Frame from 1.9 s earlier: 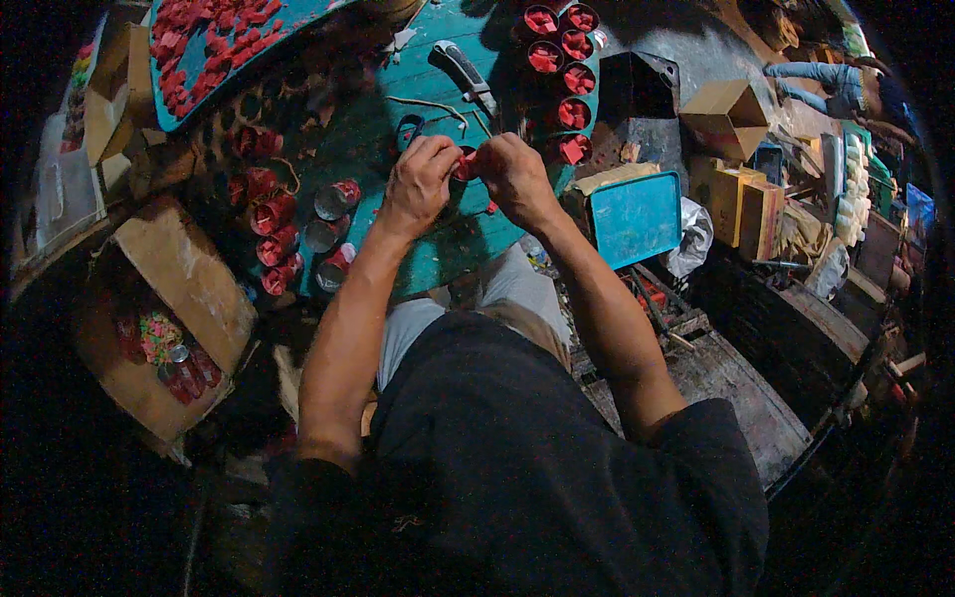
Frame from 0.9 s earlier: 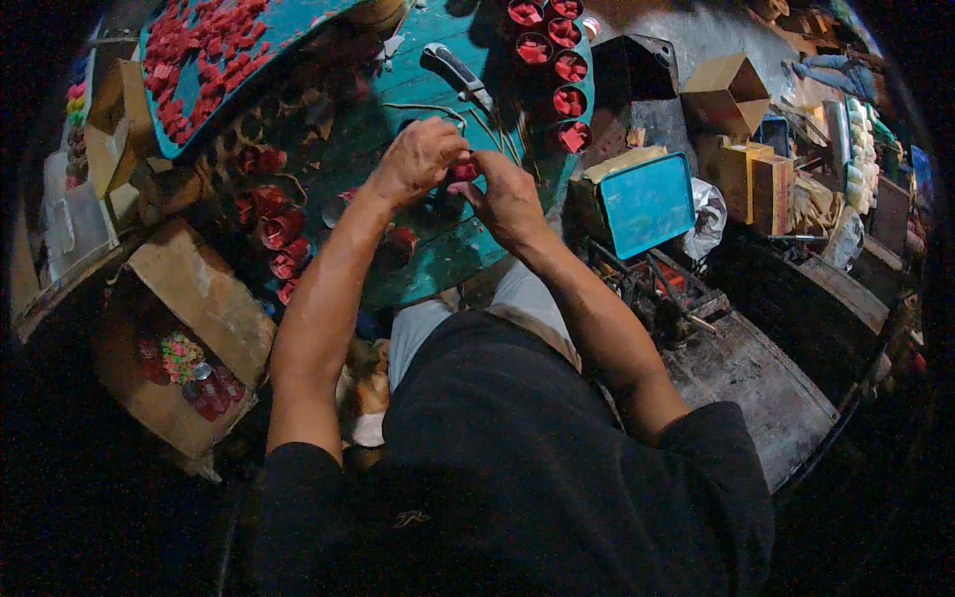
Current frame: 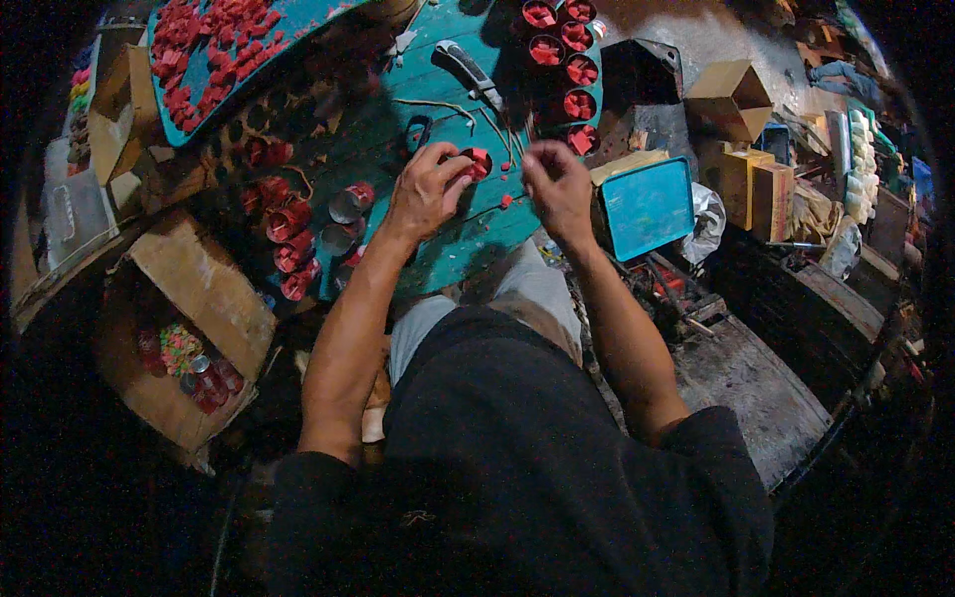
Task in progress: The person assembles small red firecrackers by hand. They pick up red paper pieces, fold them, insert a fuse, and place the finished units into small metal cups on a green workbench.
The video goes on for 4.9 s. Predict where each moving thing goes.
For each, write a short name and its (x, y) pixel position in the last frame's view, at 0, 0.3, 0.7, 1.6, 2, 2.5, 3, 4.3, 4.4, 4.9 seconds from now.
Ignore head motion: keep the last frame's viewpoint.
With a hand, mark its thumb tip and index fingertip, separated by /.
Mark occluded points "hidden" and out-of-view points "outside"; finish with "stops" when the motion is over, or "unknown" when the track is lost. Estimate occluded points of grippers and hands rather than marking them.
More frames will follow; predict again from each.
cut red can filled with red pieces: (475, 164) (473, 168) (450, 163) (498, 42) stops
cut red can with silver base: hidden hidden hidden hidden (359, 92) (406, 125) (407, 171) (422, 197) (425, 205) (428, 215)
thin pale wick string: hidden hidden hidden (528, 123) (484, 112) (459, 112) (451, 177) hidden hidden hidden
left hand: (463, 181)/(466, 157) (478, 185)/(465, 140) (458, 177)/(441, 141) (473, 78)/(458, 43) (385, 111)/(341, 89) (407, 152)/(377, 119) (416, 196)/(390, 137) (425, 209)/(413, 167) (430, 210)/(413, 171) (432, 226)/(411, 187)
right hand: (522, 163)/(526, 156) (492, 196)/(509, 175) (478, 193)/(483, 175) (503, 140)/(510, 138) (490, 120)/(493, 114) (469, 112)/(464, 105) (496, 199)/(475, 169) (461, 219)/(443, 190) (465, 223)/(448, 196) (471, 225)/(451, 200)

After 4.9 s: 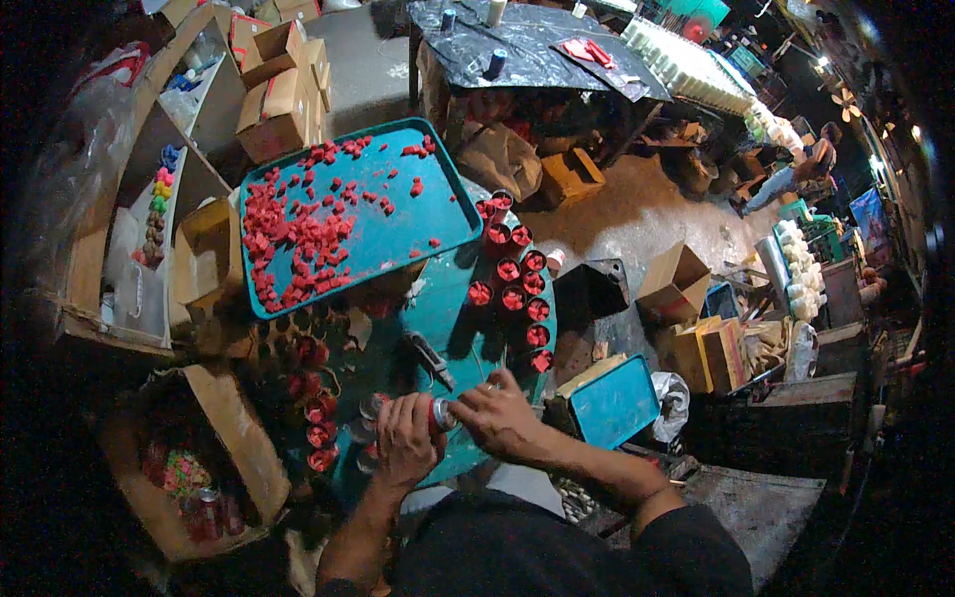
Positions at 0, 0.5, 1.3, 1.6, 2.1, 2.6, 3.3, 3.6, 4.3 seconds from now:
cut red can with silver base: (437, 415) (453, 418) (477, 416) (443, 416) (437, 406) (433, 466) (407, 471) (384, 463) (393, 453)
dark-handled scissors: (436, 409) (436, 409) (436, 409) (436, 409) (436, 409) (436, 409) (436, 409) (420, 397) (417, 431)
left hand: (440, 423)/(427, 395) (458, 429)/(446, 395) (496, 425)/(470, 394) (455, 406)/(434, 390) (419, 377)/(441, 382) (447, 477)/(430, 436) (429, 482)/(404, 446) (401, 469)/(379, 439) (406, 464)/(383, 432)
right hand: (466, 422)/(453, 405) (479, 419)/(470, 409) (504, 423)/(493, 412) (536, 387)/(535, 358) (498, 417)/(498, 406) (489, 361)/(481, 364) (435, 403)/(436, 395) (457, 411)/(454, 402) (476, 436)/(480, 425)

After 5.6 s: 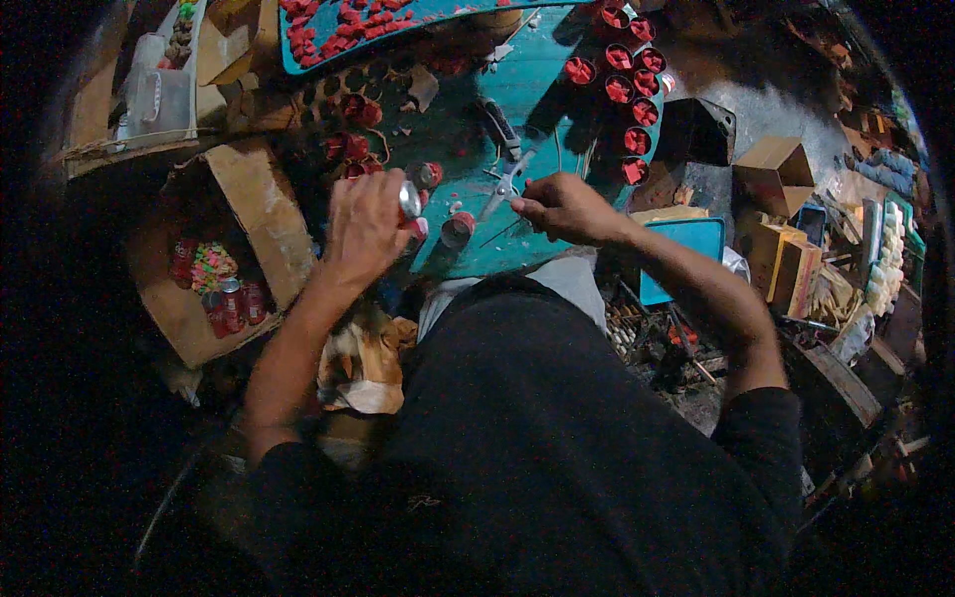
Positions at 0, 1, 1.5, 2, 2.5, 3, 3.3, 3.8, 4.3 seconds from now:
cut red can with silver base: (406, 203) (429, 261) (437, 254) (442, 251) (437, 274) (408, 250) (421, 257) (425, 265) (441, 270)
dark-handled scissors: (504, 185) (442, 168) stops
thin pale wick string: hidden (515, 174) (469, 257) (470, 249) (482, 225) (492, 211) (494, 198) (505, 198) (574, 176)
left hand: (411, 216)/(405, 179) (454, 273)/(434, 230) (458, 267)/(437, 220) (454, 260)/(441, 215) (455, 309)/(466, 240) (427, 278)/(440, 197) (443, 286)/(448, 207) (443, 293)/(450, 218) (473, 285)/(452, 224)
right hand: (513, 208)/(531, 220) (524, 201)/(519, 184) (500, 276)/(488, 246) (508, 260)/(491, 235) (492, 248)/(491, 236) (525, 213)/(513, 207) (549, 184)/(536, 175) (583, 177)/(550, 168) (543, 203)/(533, 170)

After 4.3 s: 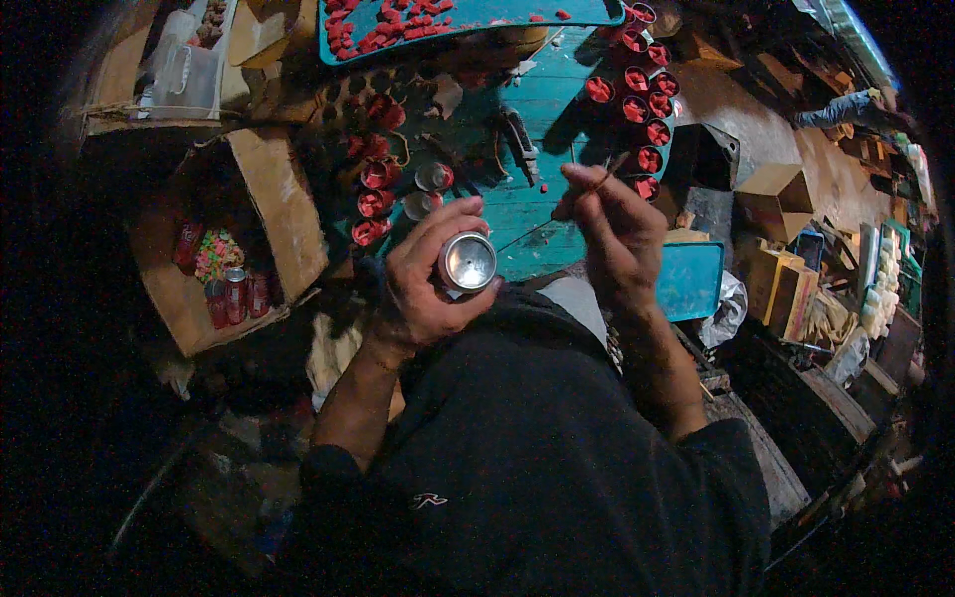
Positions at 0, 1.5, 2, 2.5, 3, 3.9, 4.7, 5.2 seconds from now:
cut red can with silver base: (466, 264) (490, 276) (514, 281) (538, 289) (552, 284) (557, 284) (513, 196) (562, 213)
thin pale wick string: (600, 179) (508, 271) (524, 273) (534, 276) (553, 275) hidden hidden (494, 152)
left hand: (495, 281)/(480, 219) (475, 272)/(484, 227) (494, 280)/(503, 231) (510, 287)/(521, 239) (523, 282)/(531, 233) (526, 289)/(540, 234) (459, 153)/(504, 163) (526, 189)/(513, 159)
right hand: (571, 203)/(561, 172) (540, 300)/(528, 254) (552, 302)/(541, 265) (559, 299)/(547, 269) (566, 287)/(575, 266) (559, 285)/(555, 270) (528, 237)/(535, 205) (554, 237)/(556, 206)

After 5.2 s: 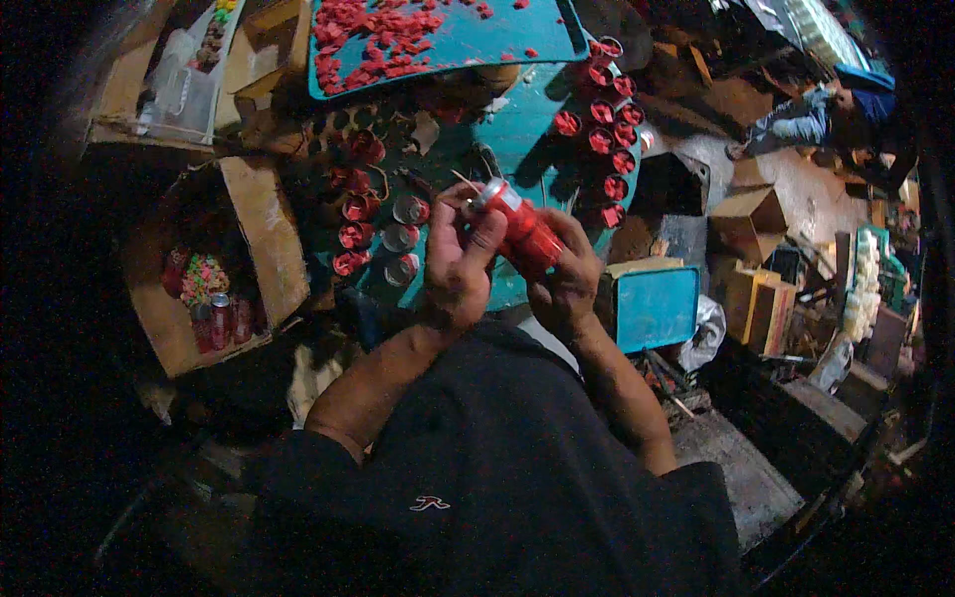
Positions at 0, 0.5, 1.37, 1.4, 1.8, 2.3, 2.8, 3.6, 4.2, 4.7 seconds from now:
cut red can with silver base: (518, 227) (495, 210) (567, 167) (568, 162) (549, 156) stops
handful of red pieces: hidden hidden hidden hidden hidden hidden hidden (360, 44) outside (591, 155)
left hand: (493, 214)/(482, 187) (467, 189)/(468, 178) (515, 198)/(512, 196) (516, 200)/(511, 196) (498, 248)/(486, 230) (359, 74)/(336, 53) (355, 66)/(311, 56) (344, 82)/(336, 64) (343, 82)/(332, 67) (530, 182)/(541, 166)
right hand: (522, 260)/(522, 230) (512, 247)/(513, 220) (550, 188)/(571, 160) (553, 182)/(574, 155) (541, 192)/(574, 169) (423, 58)/(423, 22) (334, 25)/(331, 5) (357, 45)/(351, 41) outside (616, 142)/(602, 135)

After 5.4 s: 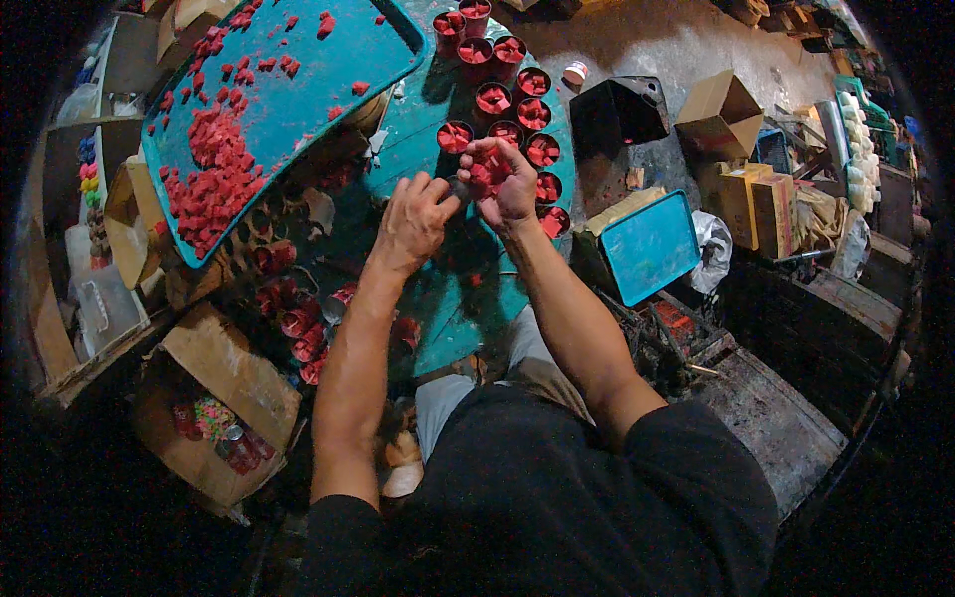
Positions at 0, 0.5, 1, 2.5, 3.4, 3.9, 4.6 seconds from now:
handful of red pieces: (486, 172) (481, 175) (479, 175) (465, 181) (466, 193) hidden hidden
left hand: (436, 213)/(452, 201) (433, 202)/(450, 186) (435, 212)/(452, 185) (443, 217)/(449, 199) (443, 211)/(450, 184) (379, 216)/(368, 197) (242, 171)/(236, 152)
right hand: (506, 139)/(484, 142) (495, 138)/(475, 147) (492, 143)/(471, 151) (470, 149)/(464, 153) (489, 169)/(483, 155) (363, 137)/(373, 104) (259, 174)/(243, 162)

